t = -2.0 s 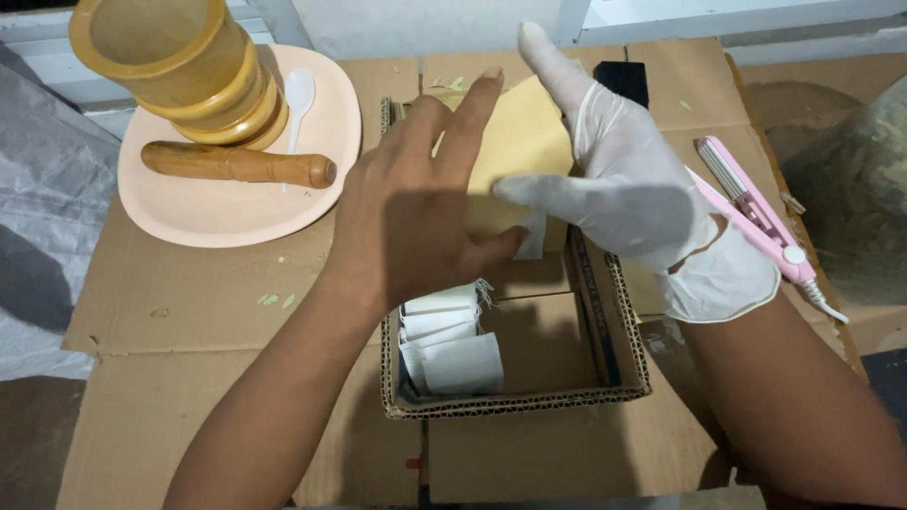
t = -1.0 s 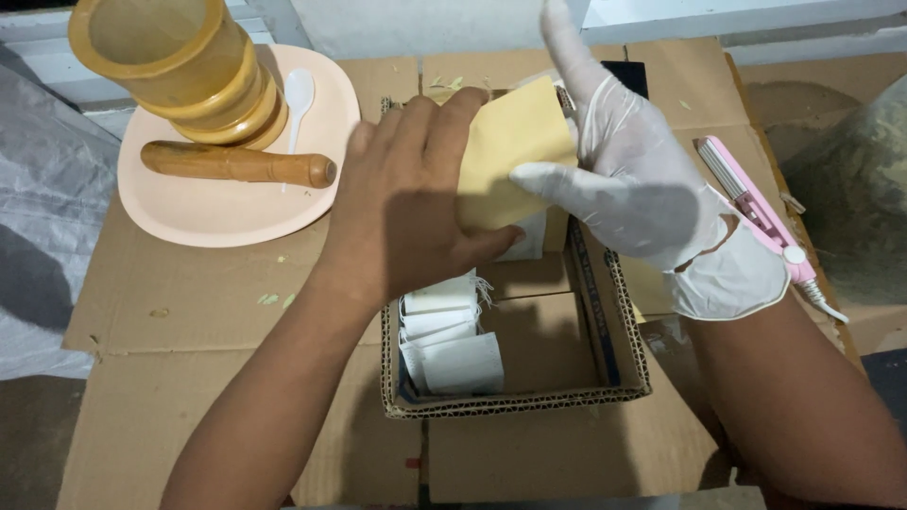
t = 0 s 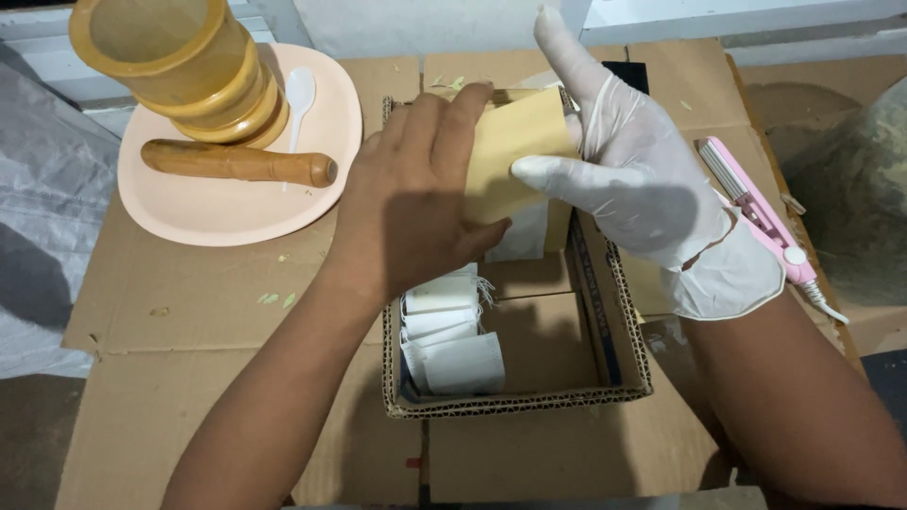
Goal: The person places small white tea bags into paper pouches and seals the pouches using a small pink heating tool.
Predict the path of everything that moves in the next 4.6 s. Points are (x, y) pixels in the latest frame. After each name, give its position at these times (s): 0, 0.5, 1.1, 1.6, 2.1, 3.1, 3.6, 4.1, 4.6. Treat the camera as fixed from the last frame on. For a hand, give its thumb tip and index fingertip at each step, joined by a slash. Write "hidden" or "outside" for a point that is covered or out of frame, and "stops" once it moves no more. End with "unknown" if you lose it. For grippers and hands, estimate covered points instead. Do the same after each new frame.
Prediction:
tan paper pouch: (510, 153) (500, 150) (495, 154) (491, 161) (485, 172) (489, 181) (496, 173) (491, 167) (491, 163)
filled white tea bag: (520, 232) (520, 232) (520, 232) (520, 232) (520, 232) (519, 236) (569, 154) (583, 93) (588, 91)
left hand: (502, 223)/(483, 91) (522, 232)/(465, 76) (525, 223)/(482, 91) (514, 227)/(484, 86) (496, 241)/(474, 125) (499, 253)/(488, 127) (514, 252)/(486, 112) (512, 245)/(477, 104) (513, 241)/(474, 101)
right hand: (526, 169)/(545, 12) (520, 168)/(545, 29) (521, 168)/(540, 20) (539, 162)/(538, 42) (555, 128)/(554, 48) (558, 195)/(499, 85) (562, 154)/(549, 153) (621, 69)/(601, 27) (626, 62)/(616, 12)

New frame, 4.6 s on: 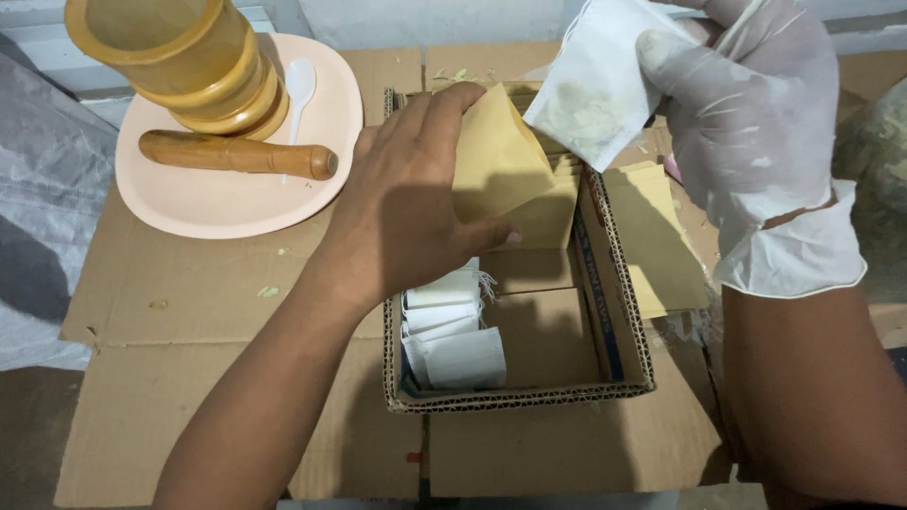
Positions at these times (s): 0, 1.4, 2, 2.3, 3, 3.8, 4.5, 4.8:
filled white tea bag: (598, 82) (560, 89) (558, 78) (557, 75) (552, 79) (552, 100) (543, 123) (540, 129)
left hand: (516, 236)/(479, 93) (544, 248)/(479, 96) (541, 239)/(476, 88) (543, 222)/(469, 88) (538, 219)/(466, 86) (520, 236)/(472, 83) stops
right hand: (635, 54)/(625, 2) (564, 114)/(587, 10) (543, 113)/outside (543, 114)/(601, 18) (544, 126)/(556, 48) (552, 113)/(569, 45) (553, 123)/(562, 62) (553, 129)/(563, 60)

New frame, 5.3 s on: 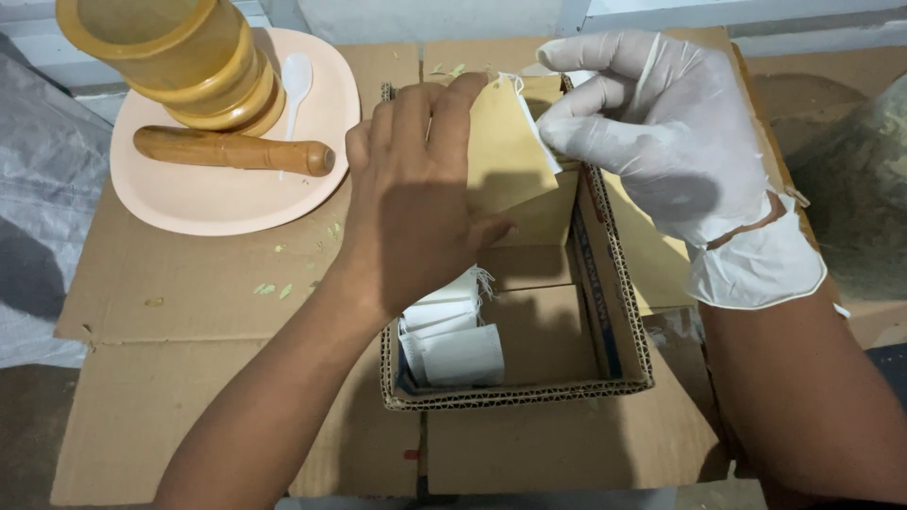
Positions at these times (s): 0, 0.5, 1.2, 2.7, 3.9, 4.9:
tan paper pouch: (502, 152) (501, 151) (501, 149) (520, 157) (518, 201) (524, 207)
left hand: (514, 233)/(478, 78) (516, 230)/(481, 81) (521, 223)/(482, 81) (581, 223)/(504, 88) (484, 175)/(509, 189) (497, 185)/(513, 194)
right hand: (547, 129)/(548, 63) (524, 169)/(524, 69) (529, 180)/(522, 71) (553, 182)/(563, 9) (562, 210)/(524, 76) (548, 207)/(508, 102)

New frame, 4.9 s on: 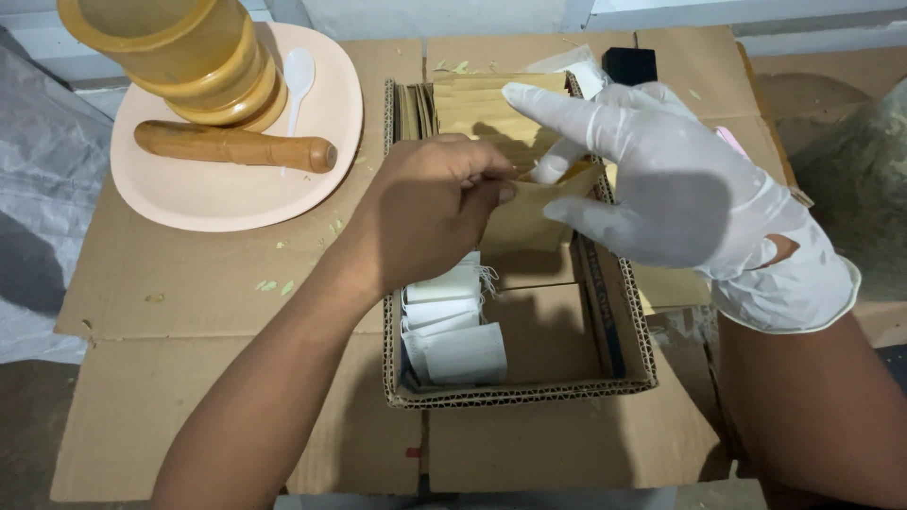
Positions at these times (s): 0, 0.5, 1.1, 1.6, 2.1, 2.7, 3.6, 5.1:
tan paper pouch: (531, 208) (532, 210) (531, 212) (526, 220) (523, 224) (526, 218) (519, 196) (528, 171)
left hand: (505, 185)/(521, 195) (500, 189)/(506, 205) (492, 191)/(502, 207) (486, 184)/(495, 210) (490, 191)/(493, 218) (491, 208)/(491, 189) (491, 205)/(480, 155) (532, 257)/(536, 127)
right hand: (555, 208)/(517, 102) (564, 220)/(513, 122) (563, 230)/(519, 119) (562, 198)/(517, 112) (549, 199)/(508, 119) (559, 189)/(521, 138) (547, 195)/(526, 129) (568, 221)/(568, 166)

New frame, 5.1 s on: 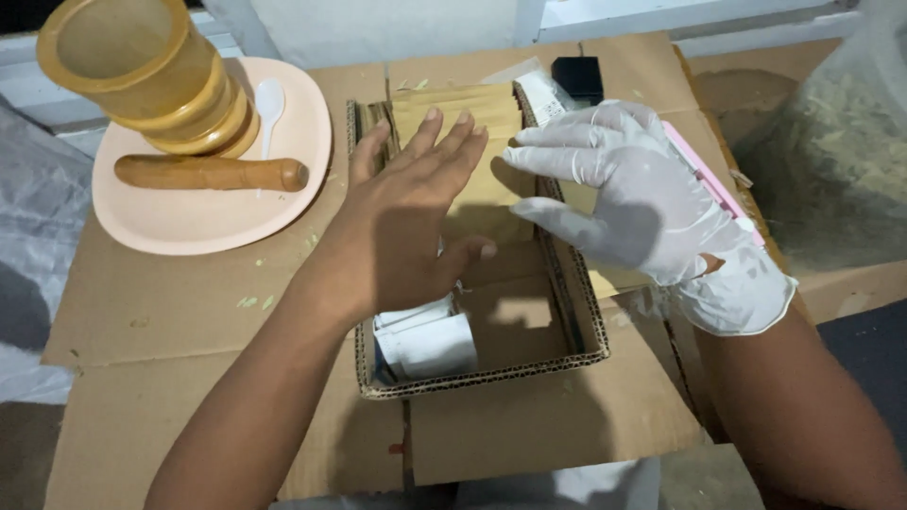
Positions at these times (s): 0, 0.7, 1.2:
left hand: (488, 247)/(479, 129) (568, 244)/(594, 124) (669, 175)/(693, 104)
right hand: (517, 211)/(511, 161) (600, 207)/(604, 124) (697, 158)/(722, 102)

